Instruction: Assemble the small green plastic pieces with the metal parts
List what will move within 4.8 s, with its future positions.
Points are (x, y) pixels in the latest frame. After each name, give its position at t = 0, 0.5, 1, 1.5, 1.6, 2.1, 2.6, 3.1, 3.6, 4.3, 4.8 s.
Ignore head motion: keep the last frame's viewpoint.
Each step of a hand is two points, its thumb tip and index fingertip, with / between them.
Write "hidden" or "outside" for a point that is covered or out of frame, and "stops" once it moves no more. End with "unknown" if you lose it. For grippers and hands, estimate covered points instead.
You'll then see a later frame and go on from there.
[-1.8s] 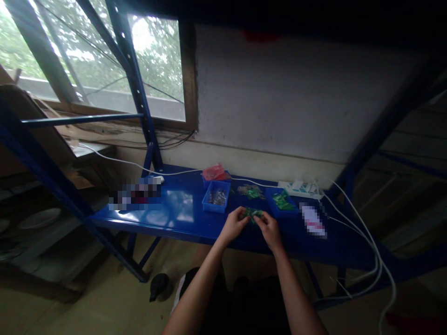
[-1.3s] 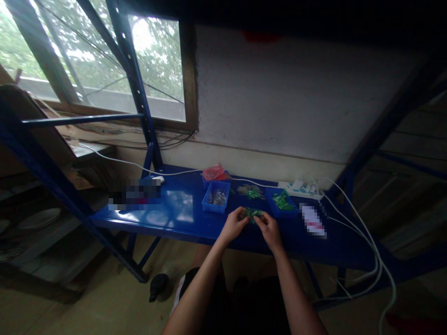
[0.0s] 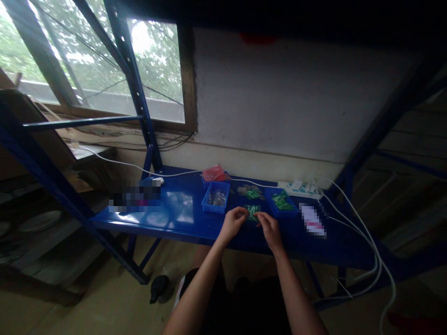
small clear bag of green plastic pieces: (252, 213) (236, 195) (221, 196) (222, 196) (222, 195) (253, 214) stops
left hand: (248, 213)/(248, 213) (232, 198)/(230, 193) (222, 202)/(223, 201) (218, 198)/(221, 196) (220, 193)/(223, 192) (253, 214)/(248, 216) stops

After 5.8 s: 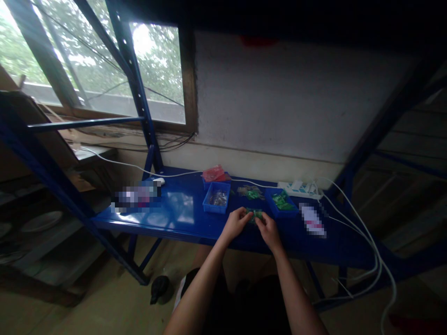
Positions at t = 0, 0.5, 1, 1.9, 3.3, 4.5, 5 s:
small clear bag of green plastic pieces: (256, 216) (255, 216) (255, 216) (255, 216) (281, 199) hidden hidden
left hand: (253, 212)/(246, 219) (252, 213)/(246, 219) (252, 213)/(246, 219) (252, 213)/(246, 219) (245, 211)/(247, 209) (249, 210)/(248, 215) (248, 212)/(247, 218)
right hand: (255, 217)/(256, 221) (255, 217)/(255, 221) (255, 217)/(255, 221) (255, 217)/(256, 221) (257, 193)/(253, 191) (252, 212)/(249, 213) (250, 214)/(248, 216)

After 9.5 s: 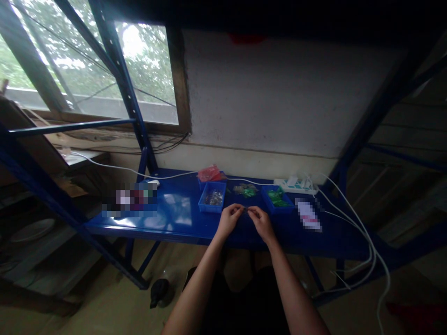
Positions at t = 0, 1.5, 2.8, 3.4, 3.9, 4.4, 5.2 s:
small clear bag of metal parts: (246, 213) (246, 214) (247, 213) (246, 214) (248, 213) (219, 196) (215, 198)
left hand: (243, 208)/(244, 209) (245, 208)/(245, 212) (244, 208)/(244, 211) (245, 207)/(244, 212) (246, 208)/(245, 212) (231, 202)/(233, 197) (243, 241)/(250, 213)
right hand: (248, 210)/(246, 210) (248, 210)/(246, 211) (250, 209)/(248, 209) (249, 211)/(247, 210) (253, 208)/(250, 208) (250, 203)/(247, 206) (248, 195)/(249, 195)

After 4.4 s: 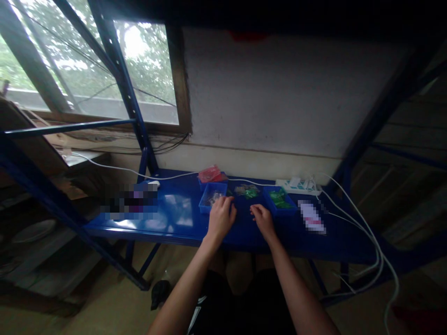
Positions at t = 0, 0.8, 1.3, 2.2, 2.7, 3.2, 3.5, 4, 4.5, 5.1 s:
small clear bag of green plastic pieces: (251, 193) (249, 191) (247, 193) (246, 214) stops
left hand: (231, 203)/(233, 198) (244, 244)/(251, 215) (244, 215)/(246, 209) (243, 212)/(245, 208) (243, 217)/(241, 202) (244, 214)/(240, 217) (244, 215)/(237, 220) stops
right hand: (251, 205)/(248, 207) (248, 196)/(250, 196) (253, 189)/(251, 192) (252, 212)/(249, 210) (252, 213)/(251, 207) (252, 213)/(250, 210) (251, 212)/(251, 215) stops

